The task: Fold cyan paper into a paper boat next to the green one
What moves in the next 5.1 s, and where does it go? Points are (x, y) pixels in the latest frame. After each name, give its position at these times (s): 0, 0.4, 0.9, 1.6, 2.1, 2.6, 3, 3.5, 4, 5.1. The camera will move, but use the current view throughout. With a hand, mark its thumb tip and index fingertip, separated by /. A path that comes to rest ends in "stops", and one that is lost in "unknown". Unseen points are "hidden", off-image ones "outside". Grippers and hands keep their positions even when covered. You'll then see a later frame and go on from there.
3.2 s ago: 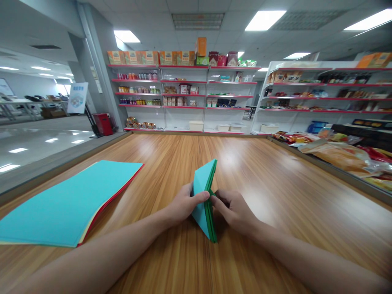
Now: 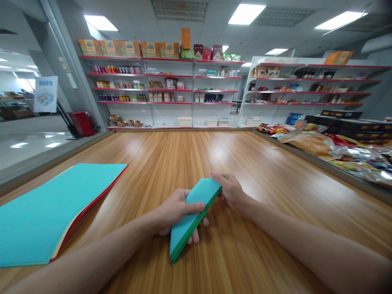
green and cyan paper boat: (194, 214) (182, 204) (198, 208) (196, 204) (205, 200) (186, 184) (196, 176) (185, 186) (186, 187) (187, 180)
left hand: (208, 206)/(204, 205) (191, 192)/(181, 206) (195, 185)/(190, 194) (197, 190)/(195, 203) (185, 180)/(192, 180) (166, 166)/(168, 175) (161, 167)/(162, 166) (168, 166)/(171, 173) (170, 168)/(169, 168) (186, 182)/(175, 179)
right hand: (211, 172)/(219, 189) (204, 186)/(213, 199) (198, 182)/(207, 199) (203, 180)/(211, 194) (201, 188)/(194, 188) (200, 196)/(198, 189) (207, 183)/(207, 187) (199, 202)/(195, 199) (199, 203)/(194, 201) (202, 184)/(205, 177)

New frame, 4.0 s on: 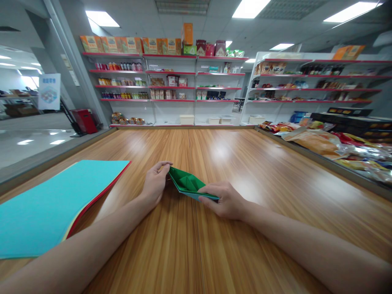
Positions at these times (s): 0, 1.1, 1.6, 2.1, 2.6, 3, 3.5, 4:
green and cyan paper boat: (189, 184) (190, 177) (205, 158) (251, 156) (255, 152) (261, 155) (251, 158) (247, 159)
left hand: (172, 165)/(172, 164) (189, 179)/(178, 176) (186, 179)/(177, 160) (183, 178)/(180, 168) (183, 179)/(181, 169) (182, 179)/(182, 171) (182, 180)/(182, 172) (182, 182)/(185, 176)
right hand: (202, 200)/(197, 198) (205, 181)/(208, 174) (222, 167)/(224, 166) (266, 157)/(263, 154) (267, 161)/(260, 157) (267, 158)/(263, 152) (255, 156)/(253, 155) (252, 160)/(251, 157)

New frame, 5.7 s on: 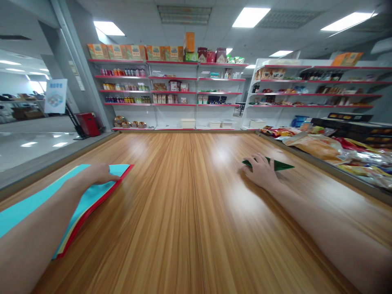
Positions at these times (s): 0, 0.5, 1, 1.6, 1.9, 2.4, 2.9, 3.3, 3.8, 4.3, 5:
cyan paper sheet: (52, 193) hidden hidden (51, 198) (51, 198) (51, 198) (51, 199) (49, 198) (184, 154) (197, 158) (213, 162)
right hand: (245, 166)/(245, 160) (246, 166)/(245, 161) (247, 165)/(247, 161) (246, 165)/(246, 162) (246, 165)/(245, 162) (248, 165)/(248, 162) (248, 165)/(248, 162) (247, 165)/(248, 162) (249, 165)/(249, 162) (239, 171)/(231, 164) (234, 167)/(234, 173)

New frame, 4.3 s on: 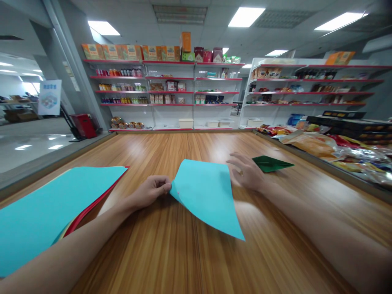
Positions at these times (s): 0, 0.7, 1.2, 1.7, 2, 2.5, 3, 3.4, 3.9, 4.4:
cyan paper sheet: (193, 158) (207, 161) (199, 180) (192, 176) (195, 187) (192, 183) (193, 191) (184, 209) (193, 171) (192, 173)
right hand: (236, 170)/(228, 164) (231, 166)/(231, 173) (219, 177)/(226, 183) (219, 180)/(215, 183) (219, 180)/(216, 183) (228, 178)/(231, 178) (221, 172)/(218, 176) (223, 178)/(216, 166) (230, 176)/(223, 163) (236, 169)/(230, 163)

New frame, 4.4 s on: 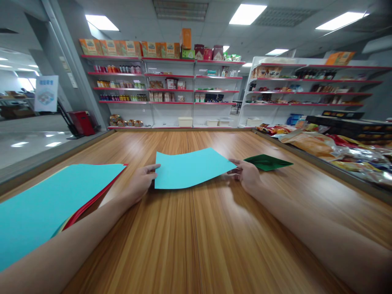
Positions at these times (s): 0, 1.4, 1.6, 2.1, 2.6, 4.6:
cyan paper sheet: (192, 170) (198, 168) (192, 176) (195, 175) (195, 176) (204, 183)
left hand: (160, 176)/(162, 165) (147, 162)/(149, 157) (162, 175)/(164, 167) (160, 175)/(165, 169) (161, 173)/(164, 162) (178, 202)/(187, 183)
right hand: (236, 167)/(230, 161) (226, 168)/(223, 166) (225, 172)/(222, 173) (228, 172)/(223, 170) (227, 173)/(222, 171) (233, 168)/(224, 158)

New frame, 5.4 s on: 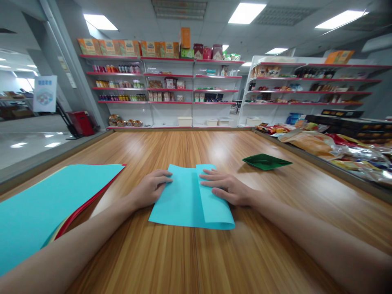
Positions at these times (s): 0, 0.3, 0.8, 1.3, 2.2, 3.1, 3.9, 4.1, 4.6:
cyan paper sheet: (196, 198) (202, 200) (210, 211) (210, 215) (209, 209) (205, 194) (204, 198) stops
left hand: (168, 183)/(175, 182) (170, 195)/(179, 185) (181, 219)/(189, 201) (184, 223)/(193, 190) (184, 213)/(192, 193) (178, 201)/(188, 199) (178, 204)/(186, 204) stops
right hand: (214, 194)/(201, 184) (213, 190)/(201, 182) (211, 192)/(198, 189) (208, 204)/(197, 201) (208, 186)/(203, 182) (211, 192)/(204, 173) (207, 200)/(200, 180) (206, 202)/(199, 182) (204, 207)/(196, 184)

